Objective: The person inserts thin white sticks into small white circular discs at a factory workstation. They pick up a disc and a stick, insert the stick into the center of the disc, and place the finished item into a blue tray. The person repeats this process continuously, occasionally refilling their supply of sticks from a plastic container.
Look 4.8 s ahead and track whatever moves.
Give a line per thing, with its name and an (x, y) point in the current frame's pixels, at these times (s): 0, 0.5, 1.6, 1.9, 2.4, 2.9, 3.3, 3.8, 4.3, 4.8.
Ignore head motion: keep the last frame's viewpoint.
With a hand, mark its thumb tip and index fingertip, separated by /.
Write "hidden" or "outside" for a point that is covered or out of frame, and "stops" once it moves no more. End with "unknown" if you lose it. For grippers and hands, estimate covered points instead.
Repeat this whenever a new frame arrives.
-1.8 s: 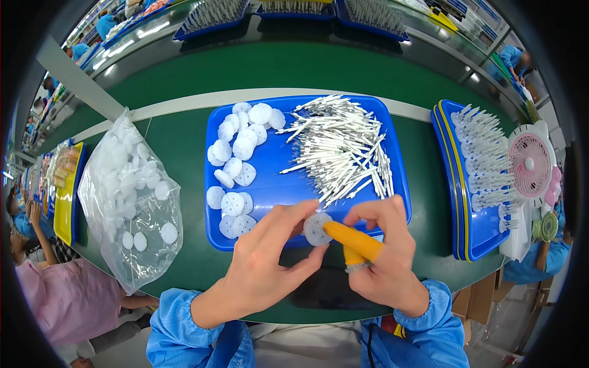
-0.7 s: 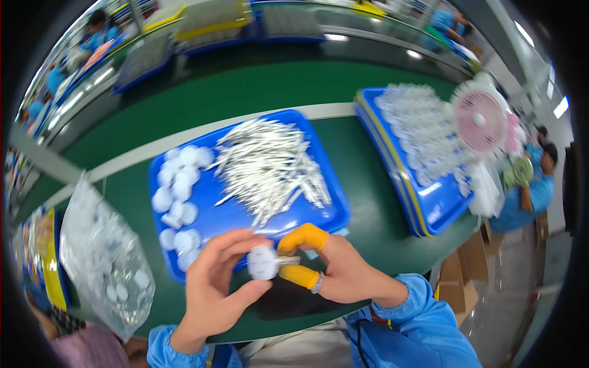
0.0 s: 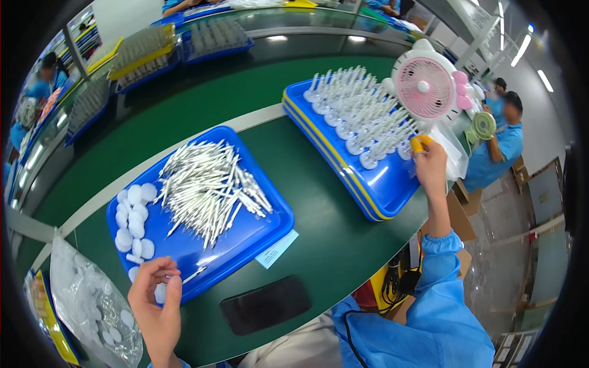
white perforated disc: (156, 291) (156, 291) (185, 256) (196, 262) (197, 253) (198, 266) (182, 265) (190, 266) (194, 273) (186, 262)
thin white stick: (194, 274) (194, 274) (215, 246) hidden hidden hidden (204, 266) (212, 260) (210, 270) (211, 272)
left hand: (174, 279)/(166, 262) (166, 298)/(153, 285) (201, 257)/(196, 245) (214, 261)/(211, 252) (211, 246)/(210, 243) (202, 245)/(208, 245) (196, 265)/(193, 253) (202, 271)/(195, 262) (207, 278)/(198, 268) (195, 267)/(191, 258)
right hand: (416, 147)/(416, 140) (266, 259)/(248, 253) (233, 253)/(223, 242) (237, 253)/(227, 244) (224, 252)/(213, 246) (223, 255)/(213, 250) (225, 270)/(206, 259) (242, 273)/(218, 259) (236, 275)/(213, 267) (259, 226)/(251, 221)

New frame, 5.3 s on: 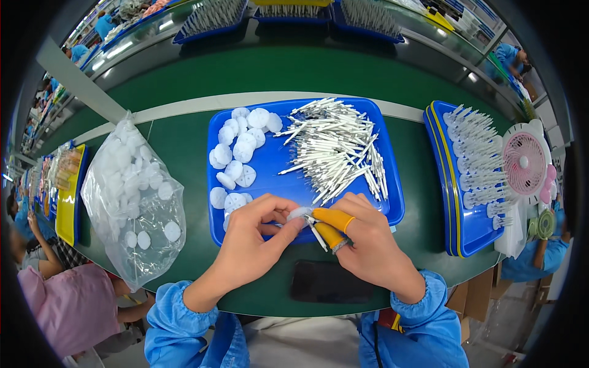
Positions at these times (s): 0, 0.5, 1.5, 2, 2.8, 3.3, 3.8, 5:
white perforated disc: (300, 213) (296, 213) (283, 205) (278, 203) (295, 214) stops
thin white stick: (318, 236) (313, 235) (301, 223) (297, 222) (308, 241) (308, 242) (309, 244) hidden
thin white stick: (312, 219) (310, 218) (303, 219) (300, 218) (314, 239) (314, 240) (316, 240) hidden
thin white stick: hidden hidden hidden (336, 207) (314, 221) (315, 220) (308, 224) (304, 221)
left hand: (300, 221)/(300, 211) (294, 221)/(296, 208) (283, 216)/(282, 202) (279, 209)/(275, 202) (293, 223)/(295, 209) (295, 220)/(297, 213) (296, 220)/(297, 214) (294, 227)/(292, 216)
right hand: (337, 243)/(318, 219) (337, 243)/(319, 218) (356, 213)/(346, 200) (352, 213)/(349, 209) (337, 244)/(318, 217) (337, 245)/(319, 220) (336, 250)/(327, 234) (323, 248)/(312, 228)

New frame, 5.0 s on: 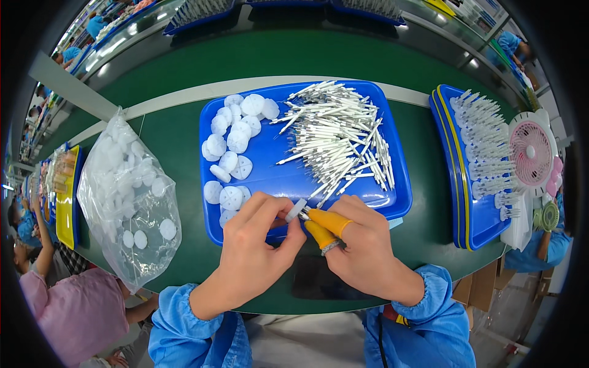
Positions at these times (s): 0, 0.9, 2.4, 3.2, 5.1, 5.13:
white perforated disc: (296, 210) (290, 201) (303, 206) (308, 211) (315, 221) (316, 221)
thin white stick: hidden (351, 200) (311, 210) hidden hidden hidden
left hand: (295, 221)/(292, 210) (290, 212)/(286, 202) (302, 222)/(296, 201) (309, 233)/(301, 189) (313, 240)/(313, 197) (313, 240)/(312, 196)
right hand: (327, 243)/(315, 222) (372, 210)/(362, 195) (330, 234)/(316, 213) (343, 243)/(318, 218) (350, 241)/(325, 215) (349, 240)/(324, 214)

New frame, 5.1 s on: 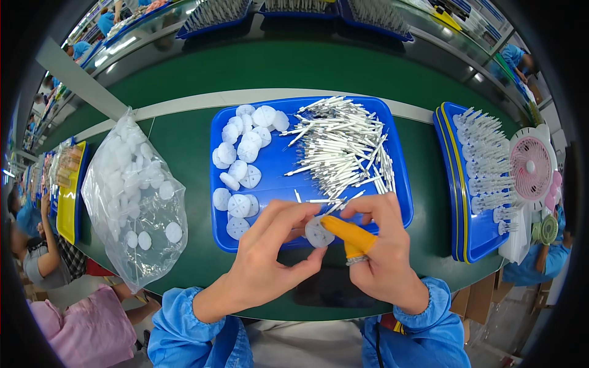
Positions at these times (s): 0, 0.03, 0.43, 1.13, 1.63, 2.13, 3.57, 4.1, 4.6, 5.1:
white perforated disc: (319, 231) (319, 231) (318, 229) (318, 230) (318, 230) (313, 223) (363, 209) (421, 241) (492, 228) (499, 231)
white perforated disc: (238, 205) (238, 205) (238, 205) (238, 205) (238, 205) (238, 205) (238, 205) (238, 205) (231, 199) (256, 187)
left hand: (316, 249)/(319, 208) (316, 249)/(318, 208) (317, 249)/(317, 203) (317, 249)/(319, 205) (316, 249)/(320, 206) (314, 242)/(310, 199) (281, 209)/(278, 183) (231, 220)/(231, 196) (228, 205)/(225, 195) (251, 196)/(252, 187)
right hand: (352, 252)/(330, 226) (351, 251)/(329, 225) (354, 260)/(330, 231) (348, 259)/(320, 227) (347, 260)/(320, 234) (358, 260)/(346, 241) (368, 225)/(375, 189) (438, 244)/(442, 235) (501, 231)/(502, 223) (397, 236)/(399, 226)

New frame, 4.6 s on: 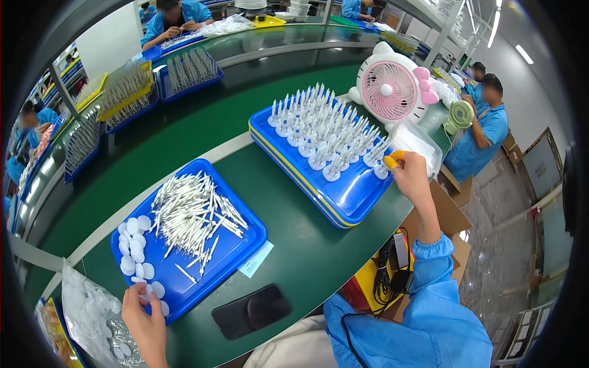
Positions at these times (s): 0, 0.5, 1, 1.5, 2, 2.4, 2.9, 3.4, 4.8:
white perforated disc: (147, 292) (150, 276) (143, 269) (181, 280) (182, 282) (178, 279) (184, 282) (175, 277) (190, 283)
left hand: (149, 297)/(145, 291) (152, 283)/(150, 277) (143, 269)/(141, 264) (181, 280)/(184, 275) (179, 280)/(184, 276) (184, 284)/(177, 274) (191, 289)/(182, 281) (178, 283)/(174, 274) (197, 290)/(188, 282)
right hand: (393, 165)/(390, 157) (264, 252)/(258, 243) (198, 275)/(187, 274) (216, 285)/(189, 275) (213, 283)/(189, 277) (217, 285)/(195, 273) (220, 292)/(203, 284) (232, 255)/(218, 252) (221, 288)/(199, 281)

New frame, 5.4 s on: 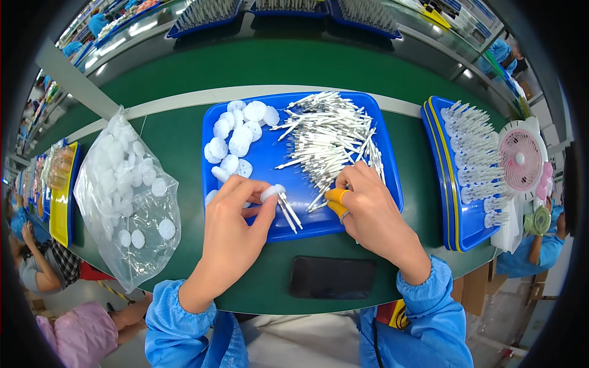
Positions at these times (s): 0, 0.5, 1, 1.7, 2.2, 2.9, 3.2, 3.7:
white perforated disc: (272, 192) (281, 199) (286, 202) (294, 211) (290, 207) (294, 208) (292, 207) (294, 212)
thin white stick: (287, 215) (295, 226) (294, 230) (300, 231) (305, 231) (301, 240) (307, 233) (309, 236)
thin white stick: (293, 213) (301, 222) (300, 228) (305, 228) (309, 228) (307, 234) (311, 229) hidden
thin white stick: (319, 206) (321, 210) (312, 213) (303, 216) (310, 225) (314, 232) (315, 224) hidden
left hand: (272, 200)/(270, 193) (283, 207)/(280, 200) (286, 208)/(286, 199) (294, 222)/(291, 208) (287, 217)/(288, 204) (290, 216)/(287, 207) (290, 218)/(288, 206) (293, 224)/(291, 210)
right hand: (348, 208)/(338, 199) (341, 224)/(329, 208) (335, 243)/(322, 221) (325, 244)/(312, 222) (339, 221)/(326, 204) (338, 240)/(317, 215) (339, 236)/(320, 213) (325, 238)/(310, 218)

